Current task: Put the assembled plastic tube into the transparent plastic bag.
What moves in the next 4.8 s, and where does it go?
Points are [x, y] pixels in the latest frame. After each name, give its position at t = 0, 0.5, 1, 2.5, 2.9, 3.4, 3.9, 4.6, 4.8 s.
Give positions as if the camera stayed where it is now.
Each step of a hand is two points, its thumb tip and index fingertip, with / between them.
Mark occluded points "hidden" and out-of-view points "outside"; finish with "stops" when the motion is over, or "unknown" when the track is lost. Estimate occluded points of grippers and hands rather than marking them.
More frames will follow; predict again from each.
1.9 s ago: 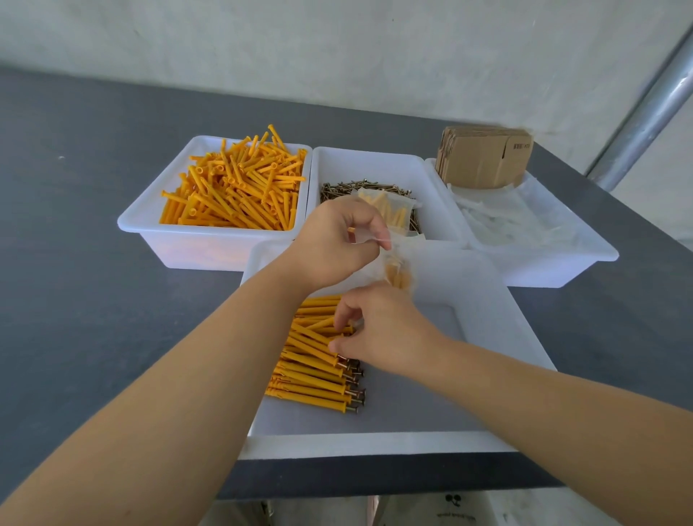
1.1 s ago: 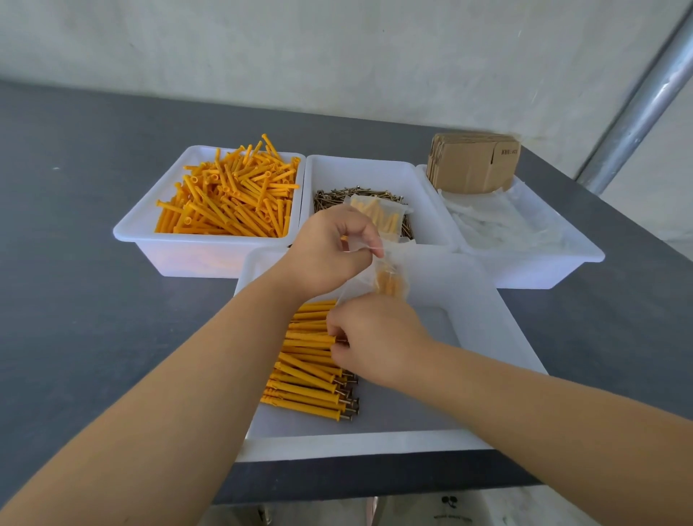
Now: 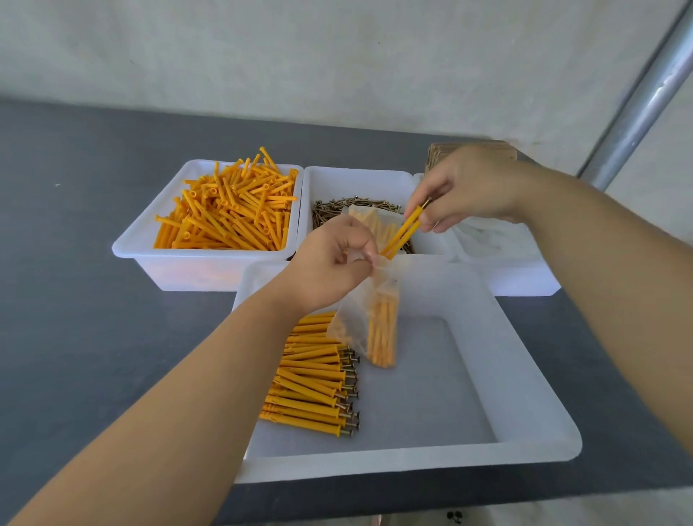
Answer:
clear zip bag of yellow tubes: [374, 318] [371, 315] [370, 298] [369, 315] [370, 313] [368, 312] [366, 307] [369, 299] [369, 291]
small bunch of yellow tubes with screws: [403, 232] [358, 307] hidden hidden hidden hidden hidden hidden hidden
small bunch of yellow tubes with screws: hidden hidden hidden [430, 249] [390, 247] hidden hidden hidden hidden
small bunch of yellow tubes with screws: hidden hidden hidden [306, 423] [306, 423] [306, 423] [294, 415] [308, 414] [310, 406]
left hand: [365, 265]/[379, 265] [365, 259]/[374, 258] [358, 255]/[370, 258] [357, 257]/[371, 260] [367, 259]/[380, 259] [357, 255]/[371, 256] stops
right hand: [426, 227]/[408, 219] [400, 259]/[377, 261] [330, 400]/[345, 386] [466, 228]/[450, 225] [399, 235]/[384, 238] [395, 266]/[390, 278] [313, 427]/[336, 405] [336, 403]/[355, 397] [327, 385]/[323, 389]

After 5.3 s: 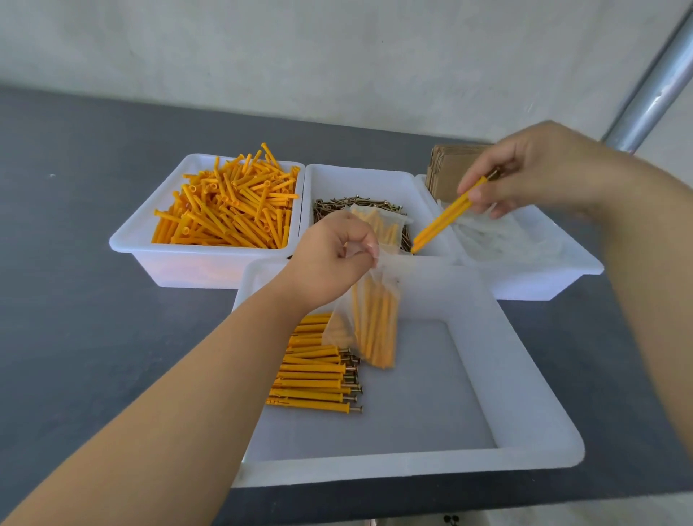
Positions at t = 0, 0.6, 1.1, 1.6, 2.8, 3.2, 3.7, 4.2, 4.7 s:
clear zip bag of yellow tubes: [370, 317] [370, 317] [372, 297] [372, 302] [371, 318] [369, 316] [370, 302] [372, 306] [361, 297]
small bunch of yellow tubes with screws: hidden hidden [306, 382] [303, 400] [410, 214] hidden hidden hidden hidden
small bunch of yellow tubes with screws: hidden hidden hidden hidden [314, 399] [314, 399] [314, 399] [313, 408] [334, 378]
right hand: [472, 202]/[460, 194] [407, 221]/[403, 227] [323, 377]/[336, 364] [331, 382]/[337, 377] [436, 192]/[431, 189] [384, 252]/[376, 252] [345, 398]/[342, 385] [344, 405]/[354, 396] [353, 361]/[340, 362]

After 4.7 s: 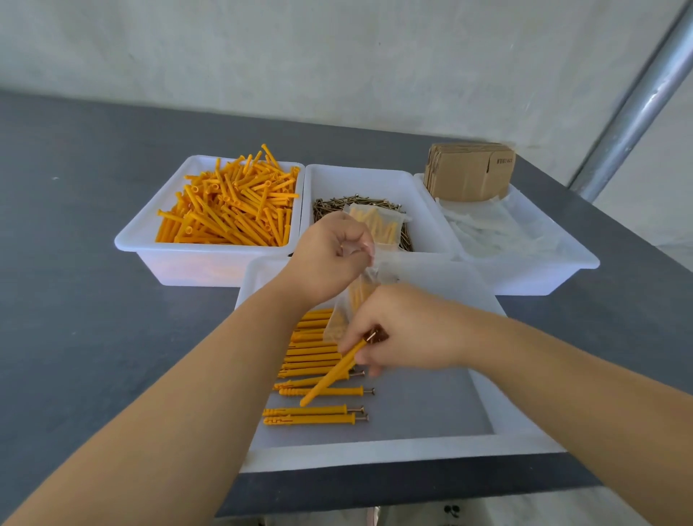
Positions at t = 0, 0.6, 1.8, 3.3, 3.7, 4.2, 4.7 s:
clear zip bag of yellow tubes: [361, 293] [372, 314] [371, 306] [373, 313] [372, 315] [389, 315] [416, 304]
small bunch of yellow tubes with screws: [336, 371] [403, 221] hidden hidden hidden hidden hidden
small bunch of yellow tubes with screws: [314, 415] [314, 415] [309, 419] [376, 292] hidden hidden hidden
left hand: [361, 257]/[373, 258] [362, 257]/[378, 257] [361, 258]/[376, 256] [364, 261]/[380, 260] [366, 262]/[383, 258] [373, 262]/[391, 263] [398, 282]/[407, 276]
right hand: [354, 354]/[341, 355] [427, 214]/[415, 210] [329, 423]/[342, 409] [390, 259]/[384, 260] [376, 252]/[380, 271] [428, 273]/[425, 275] [462, 289]/[462, 289]

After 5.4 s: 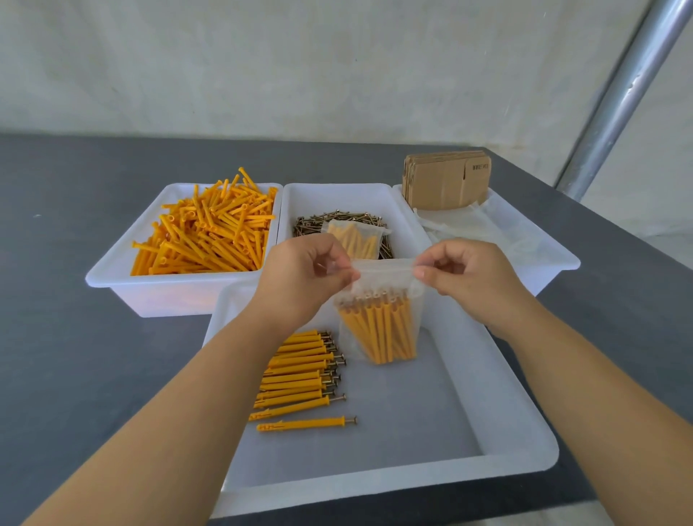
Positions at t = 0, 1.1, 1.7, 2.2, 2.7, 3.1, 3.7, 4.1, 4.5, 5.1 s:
left hand: [356, 273]/[346, 272] [380, 275]/[378, 280] [372, 278]/[372, 280] [354, 291]/[348, 289] [348, 281]/[340, 281] [339, 280]/[333, 278] [366, 283]/[363, 280] [359, 279]/[360, 281] [356, 276]/[359, 276] [358, 272]/[358, 275]
right hand: [415, 270]/[413, 266] [389, 279]/[388, 280] [389, 280]/[386, 277] [397, 277]/[394, 275] [400, 276]/[396, 273] [402, 274]/[397, 272] [371, 285]/[373, 286] [379, 281]/[378, 284] [389, 279]/[388, 276] [398, 275]/[400, 273]

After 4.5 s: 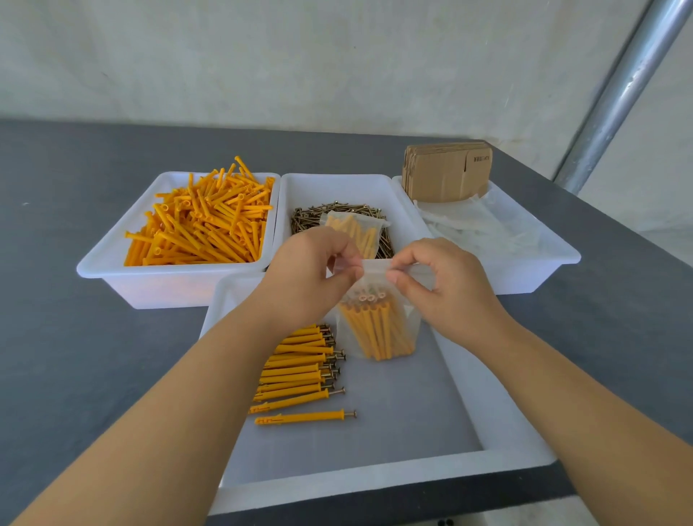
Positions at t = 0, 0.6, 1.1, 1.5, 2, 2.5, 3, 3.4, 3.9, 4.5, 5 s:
left hand: [357, 268]/[360, 268] [359, 264]/[359, 267] [364, 262]/[365, 264] [379, 268]/[379, 270] [381, 273]/[383, 274] [363, 275]/[363, 275] [356, 281]/[352, 282] [353, 282]/[347, 280] [363, 287]/[357, 279] [375, 276]/[375, 281] [372, 270]/[370, 273]

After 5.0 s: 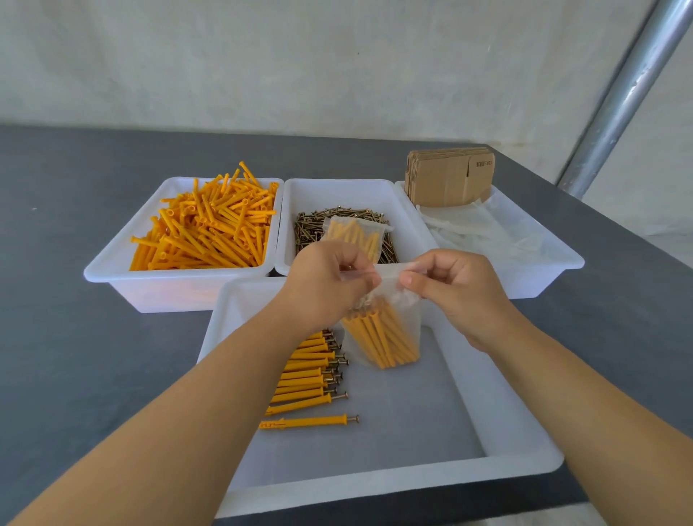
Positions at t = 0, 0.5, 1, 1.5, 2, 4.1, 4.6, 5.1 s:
clear zip bag of yellow tubes: [383, 319] [388, 311] [410, 178] [363, 235] [376, 238] stops
empty clear plastic bag: hidden hidden hidden hidden [457, 225] [259, 376] [247, 392] [253, 389]
left hand: [374, 275]/[372, 279] [348, 272]/[341, 276] [331, 240]/[321, 270] [339, 252]/[320, 277] [340, 254]/[322, 276] [247, 288]/[265, 289] [224, 317]/[253, 319] [226, 318]/[253, 323]
right hand: [401, 278]/[404, 276] [417, 269]/[416, 272] [431, 102]/[440, 115] [365, 214]/[363, 215] [446, 233]/[447, 243] [327, 245]/[314, 257] unknown

